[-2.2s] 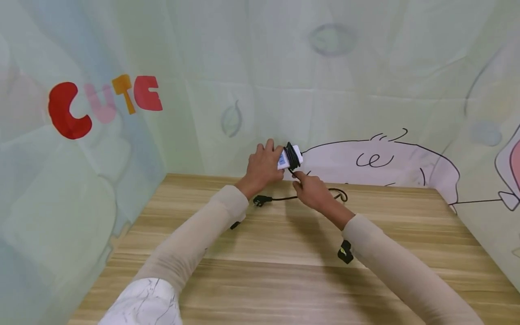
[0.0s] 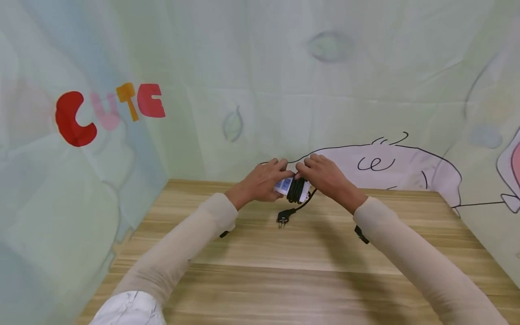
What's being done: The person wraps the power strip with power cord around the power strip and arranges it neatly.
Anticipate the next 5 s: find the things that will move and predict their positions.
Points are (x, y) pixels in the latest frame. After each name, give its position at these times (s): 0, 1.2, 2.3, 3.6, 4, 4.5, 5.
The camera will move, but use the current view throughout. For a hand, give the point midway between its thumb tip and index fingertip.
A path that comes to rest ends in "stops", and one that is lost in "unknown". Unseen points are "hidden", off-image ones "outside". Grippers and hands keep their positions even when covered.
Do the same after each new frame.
white power strip with black cord: (292, 189) (294, 167) (294, 162) (293, 164) (294, 161) (292, 159) (290, 164)
left hand: (278, 185) (284, 170) (280, 164) (274, 164) (275, 161) (274, 160) (272, 165)
right hand: (290, 175) (287, 176) (287, 184) (284, 189) (290, 193) (293, 197) (287, 196)

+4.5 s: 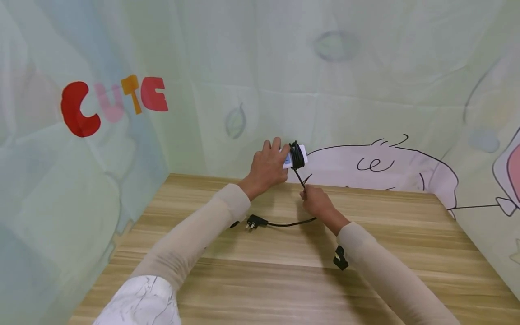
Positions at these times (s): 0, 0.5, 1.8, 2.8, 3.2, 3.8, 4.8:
white power strip with black cord: (293, 157) (292, 163) (296, 190) (302, 187) (301, 171) (299, 164) (292, 162)
left hand: (275, 157) (274, 163) (282, 190) (290, 187) (290, 174) (287, 165) (276, 163)
right hand: (292, 195) (288, 193) (297, 167) (292, 168) unknown

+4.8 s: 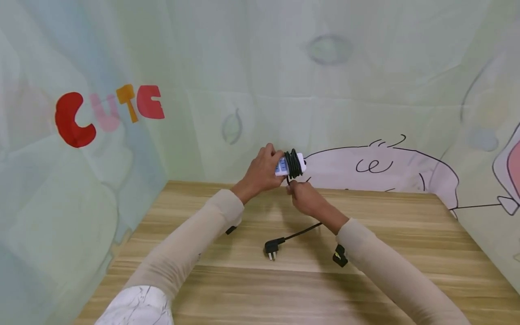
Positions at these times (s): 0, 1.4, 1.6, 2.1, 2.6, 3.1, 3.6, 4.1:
white power strip with black cord: (289, 165) (286, 166) (285, 168) (286, 177) (290, 185) (295, 186) (294, 187) (295, 177)
left hand: (273, 167) (268, 167) (268, 169) (271, 176) (275, 181) (280, 186) (280, 185) (281, 177)
right hand: (278, 189) (280, 196) (280, 195) (280, 188) (281, 179) (283, 171) (286, 167) (296, 170)

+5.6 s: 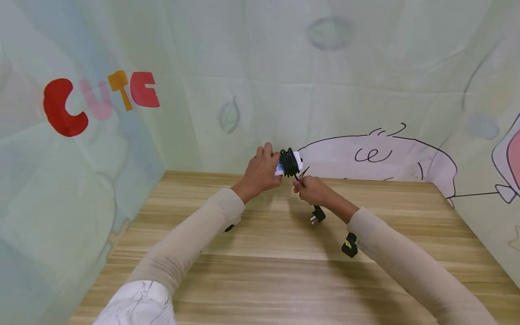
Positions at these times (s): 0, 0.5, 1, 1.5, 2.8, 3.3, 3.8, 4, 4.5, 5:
white power strip with black cord: (287, 163) (285, 165) (285, 175) (286, 185) (293, 190) (294, 189) (290, 191) stops
left hand: (269, 167) (265, 169) (267, 177) (272, 187) (278, 190) (279, 191) (275, 193) stops
right hand: (285, 188) (284, 196) (276, 200) (282, 185) (286, 177) (288, 184) stops

